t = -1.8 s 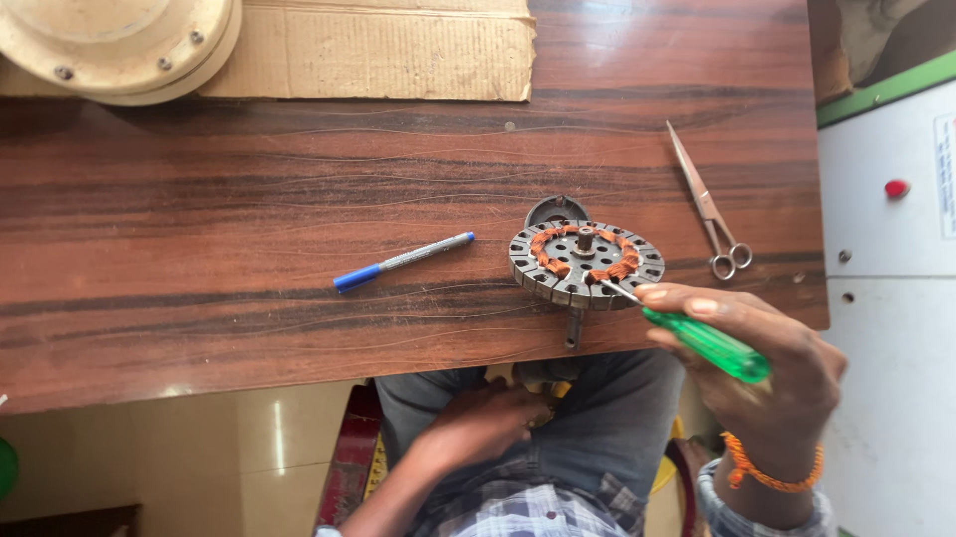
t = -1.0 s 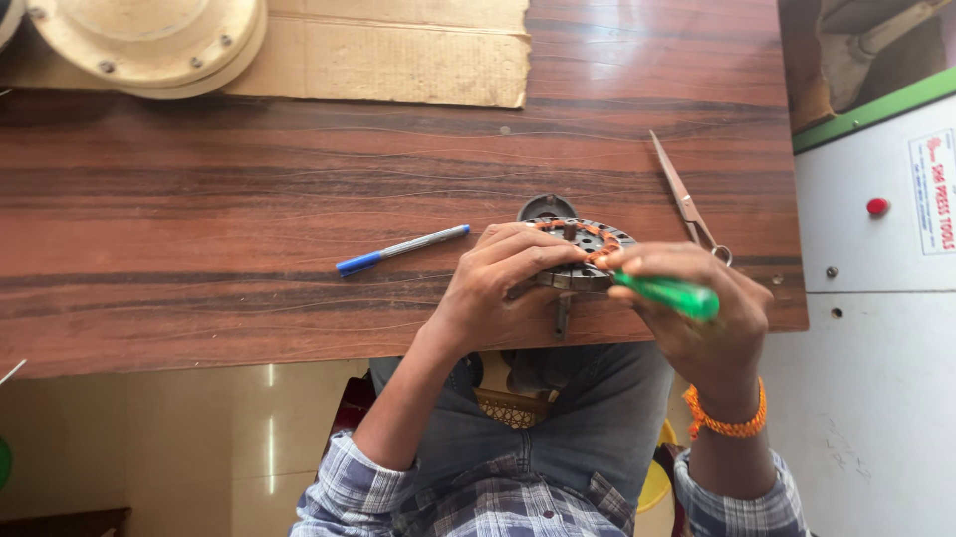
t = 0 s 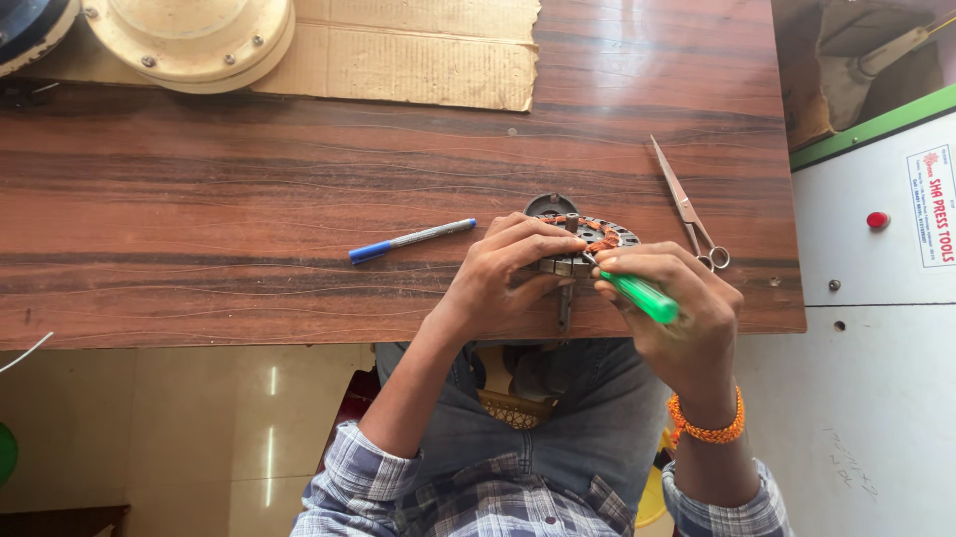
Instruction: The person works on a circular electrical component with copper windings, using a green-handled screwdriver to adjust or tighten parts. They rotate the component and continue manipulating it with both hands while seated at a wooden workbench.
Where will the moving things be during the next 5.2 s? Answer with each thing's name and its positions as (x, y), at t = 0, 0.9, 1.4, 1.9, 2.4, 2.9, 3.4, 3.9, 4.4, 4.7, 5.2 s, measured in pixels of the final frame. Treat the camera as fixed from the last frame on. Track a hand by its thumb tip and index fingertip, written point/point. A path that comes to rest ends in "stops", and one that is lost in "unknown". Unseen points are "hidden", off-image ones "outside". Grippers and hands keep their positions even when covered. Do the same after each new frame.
green-handled screwdriver: (635, 291) (660, 281) (662, 333) (618, 336) (595, 344) (653, 327) (656, 322) (657, 248) (650, 192) stops
circular stator with copper windings: (578, 245) (577, 244) (573, 243) (576, 242) (576, 241) (574, 243) (573, 242) (569, 239) (552, 238) stops
left hand: (565, 282)/(580, 242) (566, 281)/(584, 238) (567, 275)/(579, 239) (575, 272)/(588, 237) (578, 270)/(592, 234) (574, 269)/(586, 235) (571, 270)/(581, 236) (550, 262)/(574, 233) (526, 270)/(566, 275) (530, 275)/(547, 272) (545, 264)/(539, 264)
right hand: (594, 281)/(609, 260) (619, 279)/(639, 254) (613, 315)/(636, 298) (586, 310)/(603, 294) (578, 308)/(595, 294) (609, 304)/(626, 286) (599, 298)/(617, 281) (670, 252)/(677, 245) (546, 284)/(549, 272) (574, 309)/(571, 306) (564, 243)/(570, 235)

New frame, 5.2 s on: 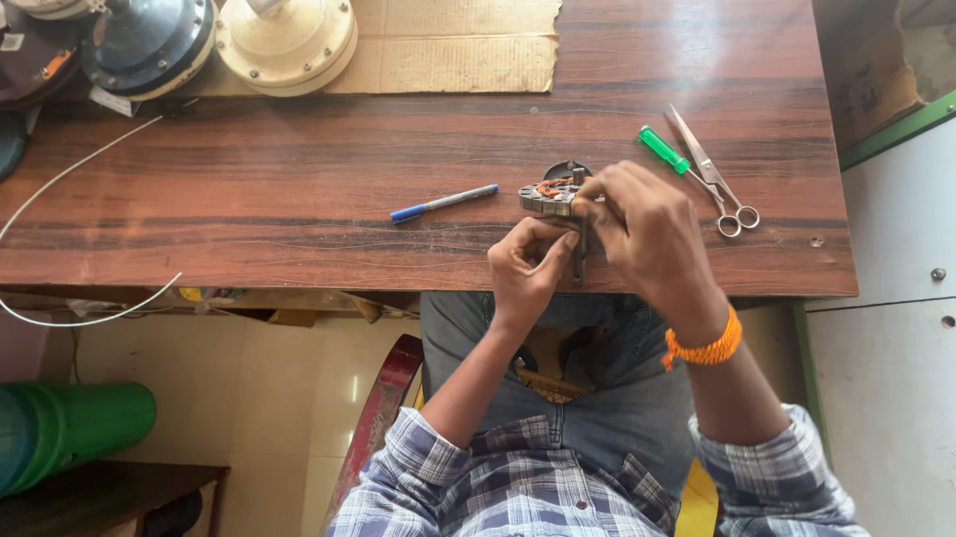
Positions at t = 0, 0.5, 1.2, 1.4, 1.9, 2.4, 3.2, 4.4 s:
left hand: (573, 235)/(567, 235) (576, 228)/(569, 227) (581, 227)/(590, 181) (578, 235)/(604, 199) (597, 254)/(589, 250) (604, 239)/(605, 247) (609, 245)/(601, 231) (579, 266)/(593, 251)
right hand: (581, 204)/(587, 196) (599, 150)/(604, 147) (609, 244)/(611, 232) (608, 260)/(601, 253) (625, 248)/(629, 242) (616, 183)/(611, 175) (671, 166)/(672, 164) (609, 297)/(608, 287)

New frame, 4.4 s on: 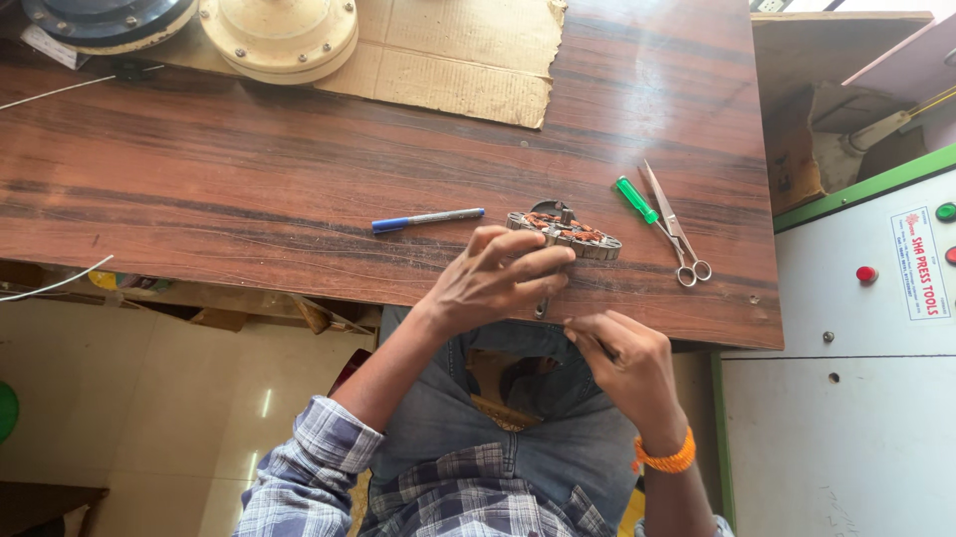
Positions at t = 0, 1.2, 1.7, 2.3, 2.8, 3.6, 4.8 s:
left hand: (543, 297)/(560, 285) (560, 265)/(583, 218) (552, 262)/(575, 215) (550, 290)/(544, 284) (554, 259)/(552, 264) (553, 268)/(576, 215) (542, 267)/(538, 269)
right hand: (572, 331)/(572, 321) (644, 224)/(643, 226) (572, 298)/(568, 294) (584, 282)/(588, 277) (588, 208)/(588, 205) (607, 274)/(603, 268) (567, 228)/(570, 221)

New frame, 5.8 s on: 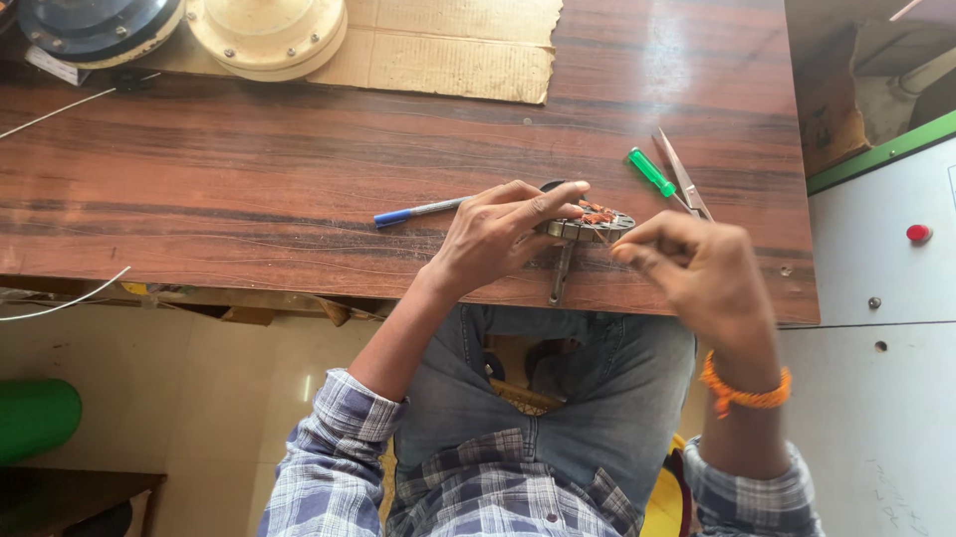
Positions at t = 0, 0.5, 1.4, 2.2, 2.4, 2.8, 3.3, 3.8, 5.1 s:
left hand: (563, 245)/(583, 178) (558, 241)/(573, 204) (544, 240)/(536, 180) (543, 241)/(544, 206) (544, 242)/(545, 206) (543, 243)/(544, 206) (543, 246)/(544, 209) (542, 245)/(542, 209) (534, 238)/(548, 202)
right hand: (626, 252)/(624, 244) (576, 280)/(569, 272) (558, 282)/(557, 272) stops

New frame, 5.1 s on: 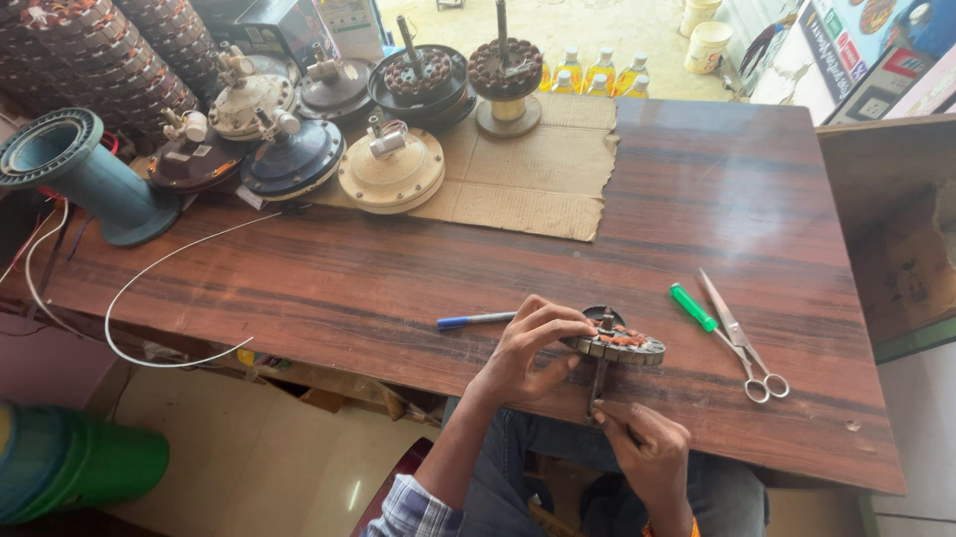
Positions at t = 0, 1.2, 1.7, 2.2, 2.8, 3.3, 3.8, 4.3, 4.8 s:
left hand: (579, 359)/(593, 326) (601, 373)/(589, 366) (609, 371)/(599, 369) (615, 370)/(598, 345) (609, 367)/(620, 334) (611, 363)/(622, 332) (603, 390)/(617, 381) (599, 379)/(595, 378) (606, 362)/(602, 362)
right hand: (600, 412)/(603, 403) (624, 340)/(631, 336) (620, 310)/(625, 305) (673, 304)/(680, 297) (654, 386)/(655, 380) (615, 407)/(614, 397) (621, 426)/(617, 416) (617, 348)/(624, 343) (659, 312)/(661, 310)

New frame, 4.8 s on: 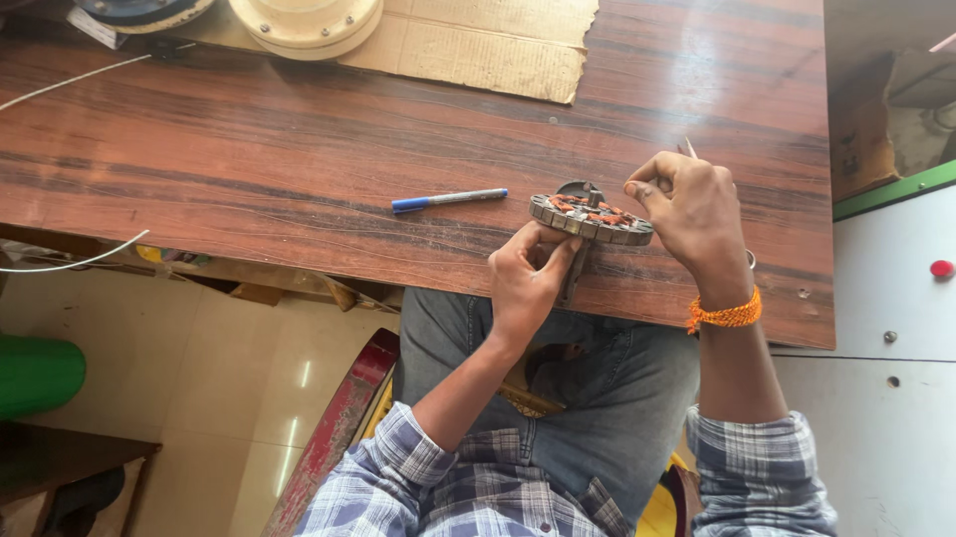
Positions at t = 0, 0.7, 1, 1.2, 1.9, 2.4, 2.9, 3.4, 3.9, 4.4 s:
left hand: (575, 241)/(570, 241) (580, 251)/(601, 177) (581, 247)/(603, 205) (573, 258)/(605, 242) (574, 254)/(570, 257) (586, 239)/(581, 240) (583, 244)/(610, 171) (584, 240)/(602, 192) (585, 243)/(607, 177) (582, 240)/(617, 193)
right hand: (631, 186)/(632, 185) (629, 252)/(625, 240) (586, 286)/(586, 277) (598, 292)/(591, 282) (593, 217)/(608, 214) (639, 175)/(647, 170) (667, 229)/(667, 228) (621, 263)/(623, 258) (619, 270)/(617, 255) (610, 284)/(597, 268)

